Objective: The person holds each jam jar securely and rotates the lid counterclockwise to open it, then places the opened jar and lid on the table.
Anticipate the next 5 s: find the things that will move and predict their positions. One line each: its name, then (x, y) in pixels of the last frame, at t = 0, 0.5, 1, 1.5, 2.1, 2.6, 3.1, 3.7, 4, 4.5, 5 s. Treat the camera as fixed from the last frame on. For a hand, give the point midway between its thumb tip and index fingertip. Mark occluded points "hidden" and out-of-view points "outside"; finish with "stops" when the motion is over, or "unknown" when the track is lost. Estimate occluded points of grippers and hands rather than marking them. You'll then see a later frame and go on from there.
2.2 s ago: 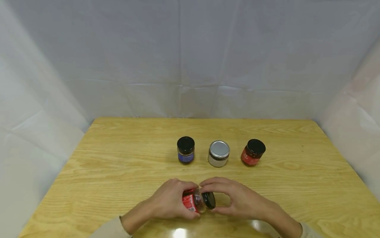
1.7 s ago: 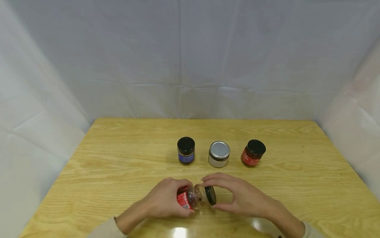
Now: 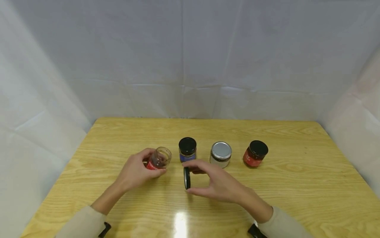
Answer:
small glass jar with red label: (158, 160) (159, 154) (157, 146) stops
small black lid with white underside: (187, 178) (182, 172) (179, 171) (178, 172) (178, 171) (178, 171) (177, 166) (168, 167) (165, 167) (162, 170) (160, 174)
left hand: (160, 160) (159, 154) (158, 146) (158, 145) (158, 144) (157, 143) (145, 150) (144, 161) (142, 166) (142, 172) (142, 175)
right hand: (180, 176) (174, 170) stops

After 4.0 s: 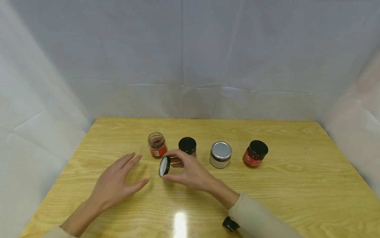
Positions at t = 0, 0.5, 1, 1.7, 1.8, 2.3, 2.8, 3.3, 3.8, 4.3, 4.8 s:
small black lid with white underside: (164, 167) (161, 170) (160, 175) stops
left hand: (141, 166) (141, 172) (142, 175) (142, 177) (142, 177) (144, 180) (143, 181) (143, 181) (143, 179) (147, 174) (155, 168)
right hand: (160, 165) (157, 168) (154, 172) (157, 174) (158, 174) (159, 173) (159, 173) (159, 173) (156, 169) (166, 163) (186, 148)

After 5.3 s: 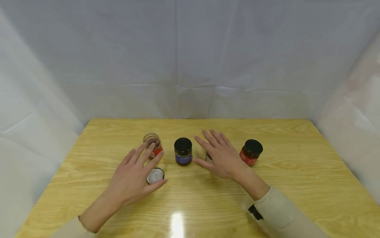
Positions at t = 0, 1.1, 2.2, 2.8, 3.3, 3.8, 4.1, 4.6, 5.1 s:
left hand: (161, 164) (175, 155) (177, 150) (177, 149) (180, 151) (181, 152) unknown

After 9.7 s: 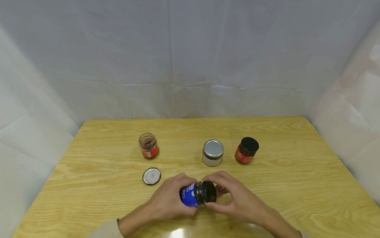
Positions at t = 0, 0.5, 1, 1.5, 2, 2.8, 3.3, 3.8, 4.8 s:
right hand: (199, 190) (201, 183) (200, 187) (203, 183) (201, 189) (201, 188) (202, 185) (202, 194) (203, 190)

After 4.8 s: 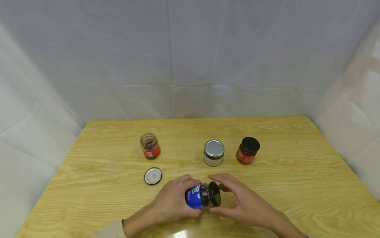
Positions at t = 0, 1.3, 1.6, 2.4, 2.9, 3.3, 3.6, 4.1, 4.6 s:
glass jar with blue label: (198, 196) (197, 197) (198, 197) (197, 193) (196, 188) (191, 179) (188, 168) (182, 158) (178, 147)
black jar lid: (214, 194) (214, 194) (214, 194) (218, 190) (220, 187) (216, 188) (215, 185) (207, 184) (203, 180)
left hand: (197, 196) (196, 197) (196, 197) (194, 193) (192, 188) (188, 178) (184, 169) (180, 159) (176, 147)
right hand: (204, 190) (203, 191) (203, 192) (207, 188) (209, 184) (207, 185) (205, 183) (198, 181) (194, 177)

